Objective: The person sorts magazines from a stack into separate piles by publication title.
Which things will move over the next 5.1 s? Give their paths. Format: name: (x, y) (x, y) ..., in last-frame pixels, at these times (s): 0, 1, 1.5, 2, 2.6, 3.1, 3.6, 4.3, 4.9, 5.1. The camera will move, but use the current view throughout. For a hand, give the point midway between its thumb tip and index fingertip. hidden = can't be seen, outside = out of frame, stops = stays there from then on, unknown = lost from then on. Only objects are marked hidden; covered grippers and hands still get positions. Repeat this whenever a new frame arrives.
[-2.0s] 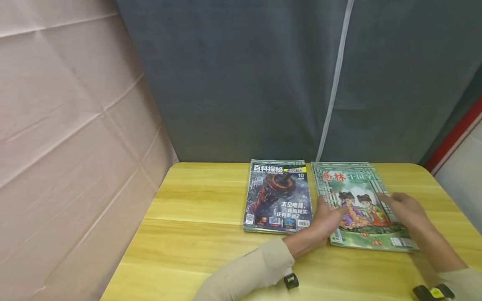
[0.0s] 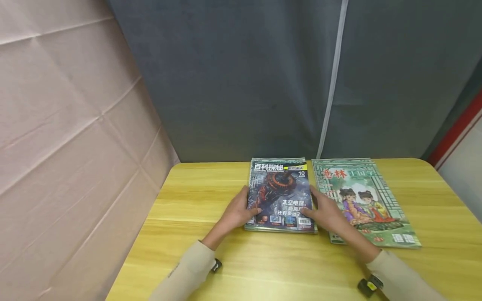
dark blue science magazine: (279, 194) (279, 194) (279, 192) (275, 188) (242, 186) (220, 188) (216, 188) stops
left hand: (256, 199) (253, 192) (254, 189) (245, 187) (212, 188) (190, 186) (188, 184) (188, 185) (196, 184) (210, 184)
right hand: (307, 199) (306, 198) (307, 190) (304, 186) (271, 187) (247, 191) (239, 189) (234, 186) (249, 188) (268, 189)

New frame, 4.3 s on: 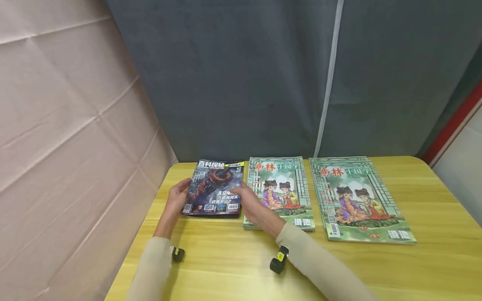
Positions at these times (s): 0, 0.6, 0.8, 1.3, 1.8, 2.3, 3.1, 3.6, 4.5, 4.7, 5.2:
green illustrated magazine: (278, 191) (278, 191) (278, 191) (278, 191) (278, 191) (277, 192) (280, 194) (287, 196) (340, 203) (350, 203) (362, 206)
left hand: (188, 185) (195, 185) (210, 185) (244, 191) (255, 200) (257, 196) (255, 185) (263, 186) (311, 200) (322, 202) (337, 203)
right hand: (234, 186) (248, 188) (267, 188) (303, 187) (304, 196) (302, 199) (310, 198) (317, 195) (374, 194) (387, 195) (402, 199)

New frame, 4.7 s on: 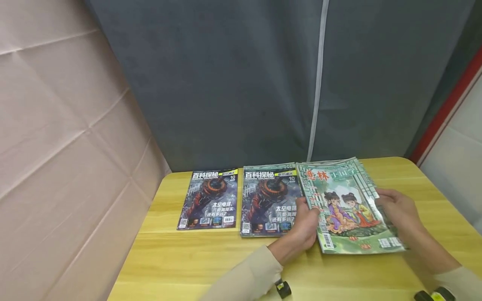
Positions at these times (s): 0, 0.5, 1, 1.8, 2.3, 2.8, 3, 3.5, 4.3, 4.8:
green illustrated magazine: (345, 206) (357, 208) stops
left hand: (318, 206) (333, 206) (334, 203) (319, 205) (283, 198) (244, 194) (246, 202) (247, 215) (254, 205) (240, 199)
right hand: (380, 195) (395, 199) (397, 202) (393, 193) (339, 197) (306, 202) (301, 200) (300, 202) (303, 204) (303, 198)

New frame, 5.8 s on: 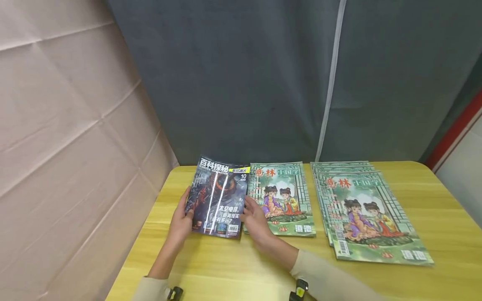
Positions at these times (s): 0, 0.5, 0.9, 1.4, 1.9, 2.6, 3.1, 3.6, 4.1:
left hand: (189, 199) (184, 203) (187, 207) (194, 201) (222, 193) (251, 201) (245, 196) (255, 193) (254, 192)
right hand: (242, 207) (232, 207) (232, 208) (235, 206) (274, 197) (304, 205) (306, 203) (309, 197) (309, 196)

